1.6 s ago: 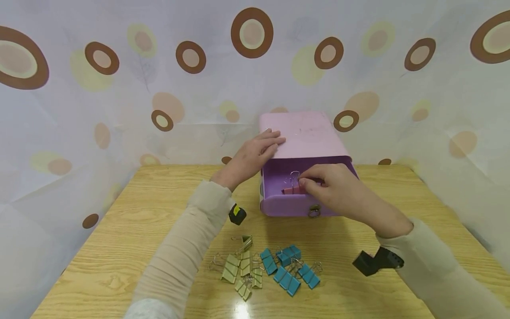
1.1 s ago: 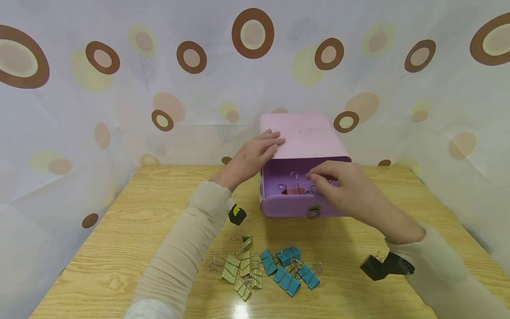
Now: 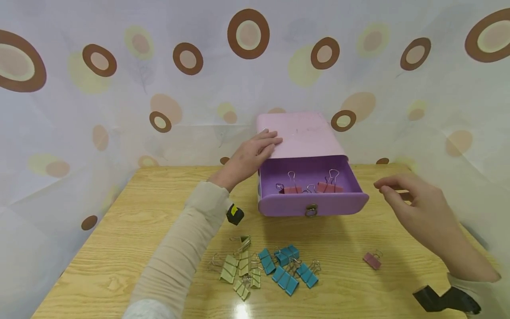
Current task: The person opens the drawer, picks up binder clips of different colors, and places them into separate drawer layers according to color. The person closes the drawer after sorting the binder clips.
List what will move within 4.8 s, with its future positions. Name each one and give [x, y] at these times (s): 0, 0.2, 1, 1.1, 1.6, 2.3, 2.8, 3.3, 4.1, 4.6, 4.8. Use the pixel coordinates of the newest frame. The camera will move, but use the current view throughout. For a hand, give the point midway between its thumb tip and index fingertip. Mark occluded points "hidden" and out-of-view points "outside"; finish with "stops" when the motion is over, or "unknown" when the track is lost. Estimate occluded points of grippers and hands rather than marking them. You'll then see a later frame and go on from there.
small pink binder clip: [372, 261] [372, 261] [372, 261] [372, 261] [372, 261] [369, 259] [370, 257] [371, 258] [372, 253] [377, 230] [379, 218]
right hand: [379, 186] [381, 195] [378, 219] [377, 221] [368, 238] [361, 249] [363, 251] [369, 254] [374, 250] [375, 225] [378, 215]

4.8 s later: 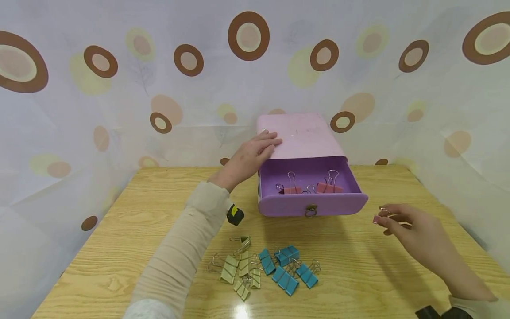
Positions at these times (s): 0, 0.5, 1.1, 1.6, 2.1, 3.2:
small pink binder clip: [379, 218] [376, 191] [353, 172] [330, 176] [322, 185] [325, 187]
right hand: [377, 215] [377, 191] [354, 172] [332, 173] [326, 178] [346, 166]

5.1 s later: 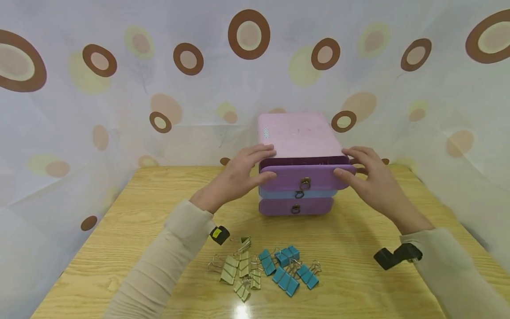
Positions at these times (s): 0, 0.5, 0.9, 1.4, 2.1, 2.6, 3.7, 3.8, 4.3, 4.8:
purple plastic drawer with ring pull: [306, 175] [304, 169] [303, 165] stops
left hand: [281, 164] [280, 162] [281, 158] [280, 157] [270, 162] [272, 176] [272, 177] [272, 178] [274, 177] [272, 173]
right hand: [340, 162] [343, 159] [345, 157] [345, 157] [341, 168] [336, 180] [305, 203] [304, 203] [305, 204] [310, 214]

